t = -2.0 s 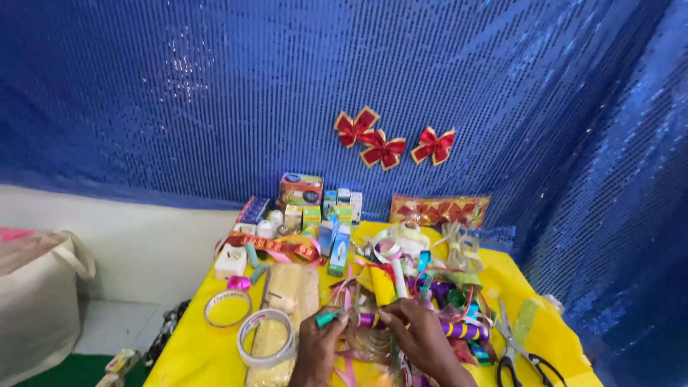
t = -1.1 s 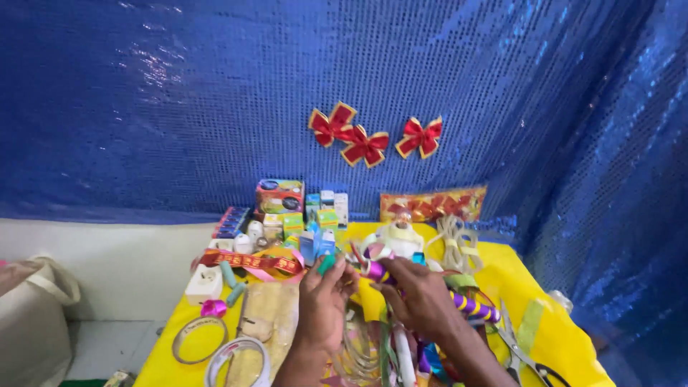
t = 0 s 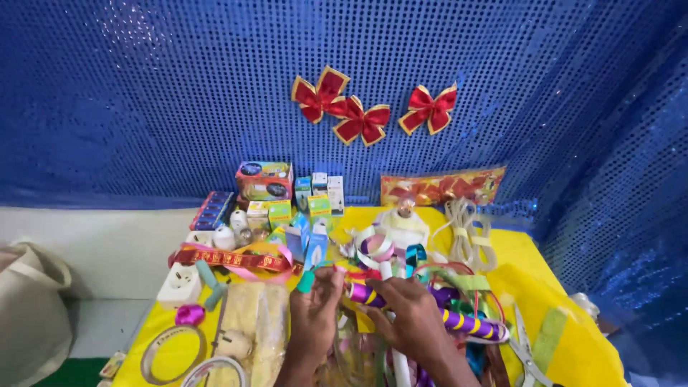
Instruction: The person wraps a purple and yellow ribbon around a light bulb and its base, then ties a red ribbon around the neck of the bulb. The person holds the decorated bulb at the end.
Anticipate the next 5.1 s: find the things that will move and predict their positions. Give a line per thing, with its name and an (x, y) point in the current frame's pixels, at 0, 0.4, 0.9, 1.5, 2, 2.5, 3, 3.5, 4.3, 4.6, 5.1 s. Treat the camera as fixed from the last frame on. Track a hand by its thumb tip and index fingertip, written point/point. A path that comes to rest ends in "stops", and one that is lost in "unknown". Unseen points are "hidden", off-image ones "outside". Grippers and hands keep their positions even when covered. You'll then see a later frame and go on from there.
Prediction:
purple and yellow ribbon-wrapped tube with teal socket: (419, 310) (421, 315) (417, 316) (416, 307) (418, 309) (418, 315) (414, 311) (417, 322) (414, 327) stops
left hand: (341, 277)/(348, 283) (340, 279)/(345, 279) (313, 269)/(334, 284) (327, 275)/(338, 302) (328, 276)/(334, 279) (323, 279)/(324, 272) (321, 279)/(327, 276) (330, 283)/(329, 277) (333, 290)/(329, 294) (329, 291)/(338, 295) (329, 293)/(330, 280)
right hand: (361, 308)/(369, 285) (358, 312)/(367, 289) (363, 316)/(369, 293) (365, 311)/(373, 286) (366, 309)/(375, 286) (364, 311)/(371, 292) (359, 307)/(368, 280) (365, 318)/(375, 283) (417, 329)/(421, 304) stops

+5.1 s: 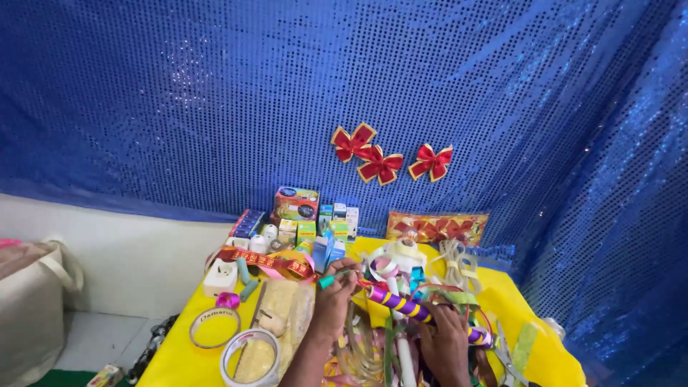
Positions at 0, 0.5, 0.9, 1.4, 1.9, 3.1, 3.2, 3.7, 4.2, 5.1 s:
purple and yellow ribbon-wrapped tube with teal socket: (419, 312) (417, 306) (418, 297) (426, 292) (429, 300) (426, 299) (428, 302) (427, 300) (423, 308) (438, 299)
left hand: (357, 275)/(357, 267) (363, 283)/(361, 282) (365, 277)/(363, 282) (374, 287)/(374, 287) (373, 281)/(375, 282) (373, 285)/(372, 288) (373, 285)/(373, 287) (377, 289)/(376, 288) (369, 294)/(366, 297) (395, 266)/(390, 271)
right hand: (419, 323)/(423, 304) (426, 322)/(427, 302) (425, 308)/(425, 290) (426, 301)/(427, 284) (426, 309)/(428, 292) (426, 312)/(430, 296) (425, 311)/(428, 295) (426, 311)/(429, 295) (427, 314)/(426, 299) (436, 310)/(442, 293)

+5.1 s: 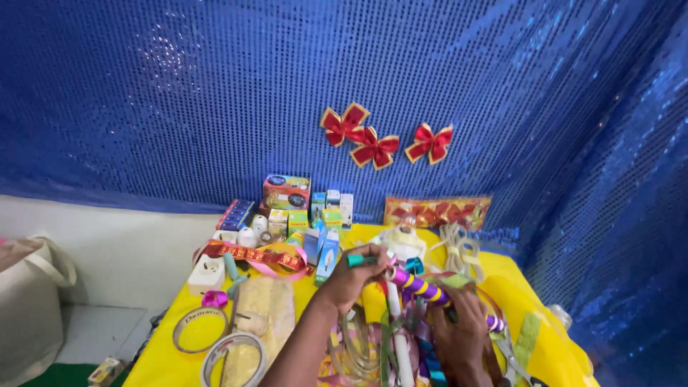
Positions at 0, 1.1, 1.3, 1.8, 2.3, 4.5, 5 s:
purple and yellow ribbon-wrapped tube with teal socket: (435, 295) (426, 298) (424, 302) (419, 302) (421, 308) stops
left hand: (389, 262)/(383, 267) (379, 285)/(377, 285) (367, 286)/(367, 288) (354, 287)/(353, 293) (361, 296)/(360, 301) (366, 292)/(362, 291) (362, 290)/(366, 288)
right hand: (434, 304)/(441, 286) (427, 308)/(432, 291) (421, 309)/(427, 293) (424, 308)/(425, 294) (424, 314)/(424, 300) unknown

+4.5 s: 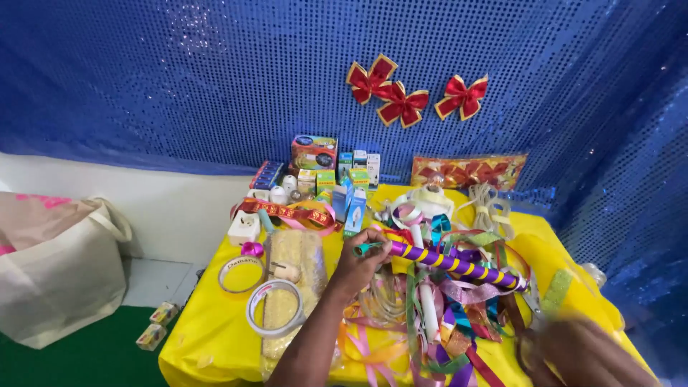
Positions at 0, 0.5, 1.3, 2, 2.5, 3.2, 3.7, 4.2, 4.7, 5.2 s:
purple and yellow ribbon-wrapped tube with teal socket: (449, 263) (448, 261) (442, 256) (444, 265) (440, 264) (443, 264) (412, 247) (402, 239) (401, 244) (451, 226)
left hand: (390, 243)/(386, 244) (386, 242)/(390, 241) (383, 240)/(387, 237) (389, 244)/(386, 244) (376, 233)/(370, 228) (393, 250)/(377, 223) (367, 228)/(347, 209) (343, 221)/(323, 211) (355, 225)/(335, 206) (331, 222)/(341, 212)

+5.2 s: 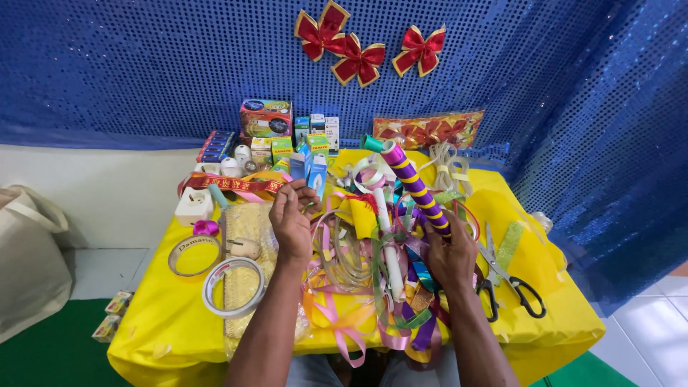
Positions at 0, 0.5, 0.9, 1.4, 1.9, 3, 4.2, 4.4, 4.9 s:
purple and yellow ribbon-wrapped tube with teal socket: (414, 187) (412, 191) (411, 189) (415, 200) (406, 200) (393, 207) (382, 214) (386, 214) (377, 220)
clear candle-shaped light bulb: hidden hidden hidden hidden hidden (306, 151) (296, 169) (298, 176) (291, 182)
left hand: (289, 192)/(300, 181) (286, 156)/(287, 156) (342, 165)/(343, 157) (351, 181)/(352, 175) (349, 170)/(343, 164) (321, 172)/(315, 165) (317, 187)/(311, 169) (317, 191)/(310, 172) (310, 192)/(299, 176)
right hand: (429, 225)/(438, 211) (428, 228)/(437, 216) (427, 230)/(435, 219) (426, 235)/(438, 220) (423, 239)/(437, 222) (412, 244)/(426, 226) (409, 245)/(421, 227) stops

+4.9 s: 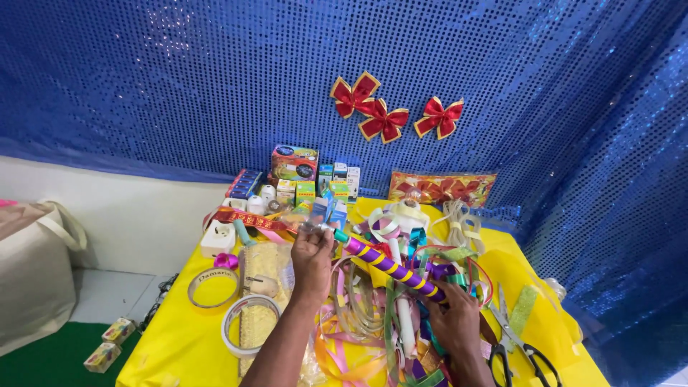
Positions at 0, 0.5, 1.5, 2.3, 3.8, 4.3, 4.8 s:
purple and yellow ribbon-wrapped tube with teal socket: (390, 268) (385, 272) (414, 294) stops
clear candle-shaped light bulb: (315, 224) (307, 226) (310, 232) (309, 237) (319, 237) stops
left hand: (332, 234)/(322, 218) (327, 236)/(324, 233) (333, 245)/(301, 225) (325, 235)/(309, 230) stops
right hand: (423, 300)/(433, 280) (428, 304)/(431, 281) (337, 264)/(341, 256) (338, 266)/(341, 260) (343, 261)/(348, 254) stops

